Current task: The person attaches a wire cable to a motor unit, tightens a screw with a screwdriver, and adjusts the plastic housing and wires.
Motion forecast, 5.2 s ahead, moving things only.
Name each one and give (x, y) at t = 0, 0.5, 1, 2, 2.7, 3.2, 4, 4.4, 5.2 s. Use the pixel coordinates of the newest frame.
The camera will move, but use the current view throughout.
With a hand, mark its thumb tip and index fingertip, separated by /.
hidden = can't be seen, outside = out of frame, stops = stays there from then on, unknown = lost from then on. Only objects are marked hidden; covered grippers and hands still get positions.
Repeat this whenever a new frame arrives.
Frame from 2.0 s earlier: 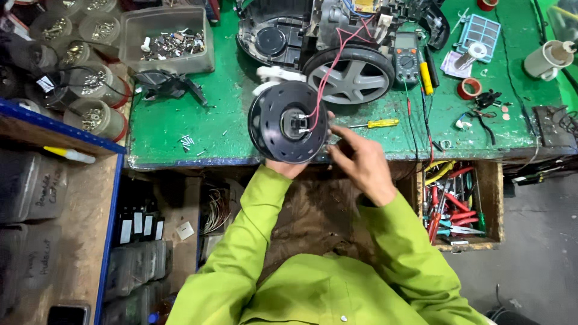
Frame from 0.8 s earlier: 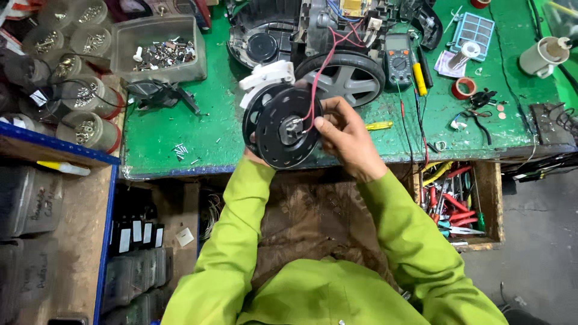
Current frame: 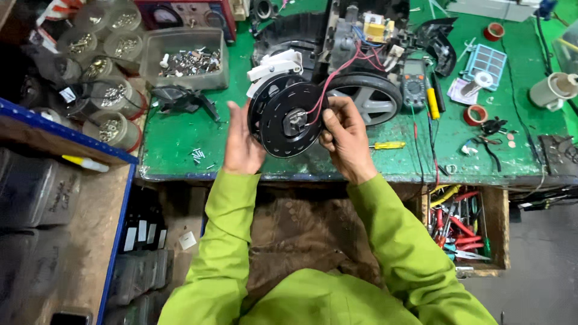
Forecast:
black cord reel with white plastic housing: (285, 113) (281, 112) (287, 122) (307, 96) (318, 125) (316, 123) (317, 131) stops
black power cord: hidden (270, 112) (284, 129) hidden hidden hidden hidden hidden hidden
left hand: (232, 96)/(265, 85) (269, 123)/(263, 89) (264, 101)/(288, 83) (307, 102)/(288, 68) (285, 109)/(294, 86) (288, 112)/(287, 98) (316, 139)/(310, 85) (320, 135)/(316, 84) (324, 134)/(335, 93)
right hand: (327, 110)/(326, 105) (324, 107)/(323, 101) (314, 112)/(314, 110) (303, 146)/(301, 140) (312, 162)/(312, 151) (313, 160)/(314, 150) (316, 164)/(315, 156) (316, 163)/(315, 153) (323, 166)/(320, 161)

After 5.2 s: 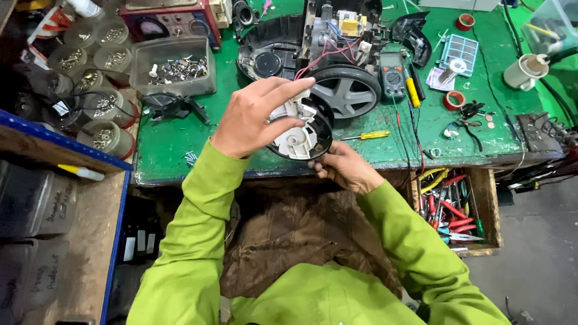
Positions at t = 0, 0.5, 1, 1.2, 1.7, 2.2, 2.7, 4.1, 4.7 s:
black cord reel with white plastic housing: (301, 125) (301, 126) (301, 124) (301, 123) (294, 118) (293, 117) (292, 116) (290, 131) (285, 135)
black power cord: hidden hidden hidden hidden hidden hidden hidden (306, 132) (292, 151)
left hand: (306, 121)/(312, 82) (308, 124)/(315, 83) (313, 123)/(300, 95) (311, 123)/(296, 96) (302, 114)/(291, 86) (298, 115)/(287, 87) (295, 109)/(280, 82) (295, 139)/(256, 121) (289, 130)/(257, 114)
right hand: (313, 159)/(309, 154) (313, 157)/(311, 156) (314, 155)/(311, 150) (314, 154)/(310, 151) (319, 146)/(311, 142) (320, 146)/(311, 143) (325, 143)/(316, 139) (315, 155)/(317, 149) (301, 175)/(300, 171)

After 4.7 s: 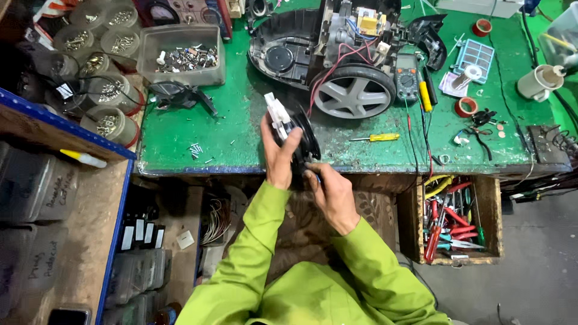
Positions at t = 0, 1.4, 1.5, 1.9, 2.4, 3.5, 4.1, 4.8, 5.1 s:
black cord reel with white plastic housing: (294, 133) (285, 131) (285, 131) (282, 131) (284, 132) (289, 135) (291, 136) stops
black power cord: (301, 149) (293, 153) (294, 153) (289, 150) (290, 149) (285, 147) (285, 148) stops
left hand: (300, 128)/(267, 110) (282, 118)/(259, 106) (279, 120)/(256, 110) (269, 122)/(260, 110) (270, 126)/(254, 120) (266, 122)/(278, 111) (264, 125)/(282, 111) (257, 126)/(282, 112) (259, 128)/(282, 114)
right hand: (309, 175)/(308, 170) (311, 194)/(307, 190) (312, 193)/(307, 188) (309, 203)/(298, 185) (306, 194)/(298, 185) (309, 176)/(306, 163) (301, 185)/(301, 159) (307, 171)/(301, 164) (307, 174)/(303, 168)

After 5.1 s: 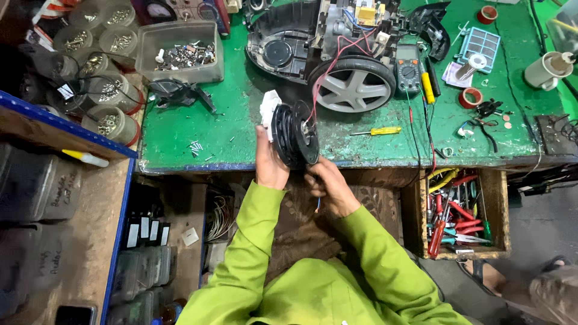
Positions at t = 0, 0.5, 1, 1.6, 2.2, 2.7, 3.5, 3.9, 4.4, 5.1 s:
black cord reel with white plastic housing: (293, 134) (294, 129) (292, 121) (288, 116) (278, 113) (280, 111) (288, 122) (293, 123) (289, 131) (287, 128)
black power cord: (288, 143) (296, 138) (298, 133) (305, 128) (291, 125) (297, 142) (300, 168) (295, 166) (296, 218) (297, 229)
left hand: (257, 124)/(280, 109) (279, 113)/(272, 106) (281, 109)/(270, 101) (277, 105)/(264, 97) (248, 105)/(260, 95) (234, 103)/(252, 92) (243, 113)/(267, 98) (244, 109)/(269, 98) (249, 115)/(278, 106) (235, 117)/(267, 106)
right hand: (307, 169)/(303, 163) (300, 160)/(298, 169) (303, 162)/(299, 173) (306, 160)/(299, 168) (318, 166)/(310, 178) (372, 223)/(365, 217) (417, 291)/(412, 275) (344, 177)/(357, 139) (300, 153)/(294, 125) (303, 165)/(318, 120)

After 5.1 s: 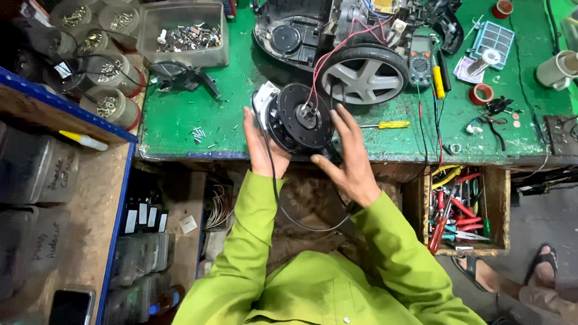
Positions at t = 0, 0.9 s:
black power cord: (303, 221) (314, 232)
left hand: (244, 104)/(277, 94) (235, 94)/(281, 83)
right hand: (312, 157)/(331, 111) (326, 170)/(332, 174)

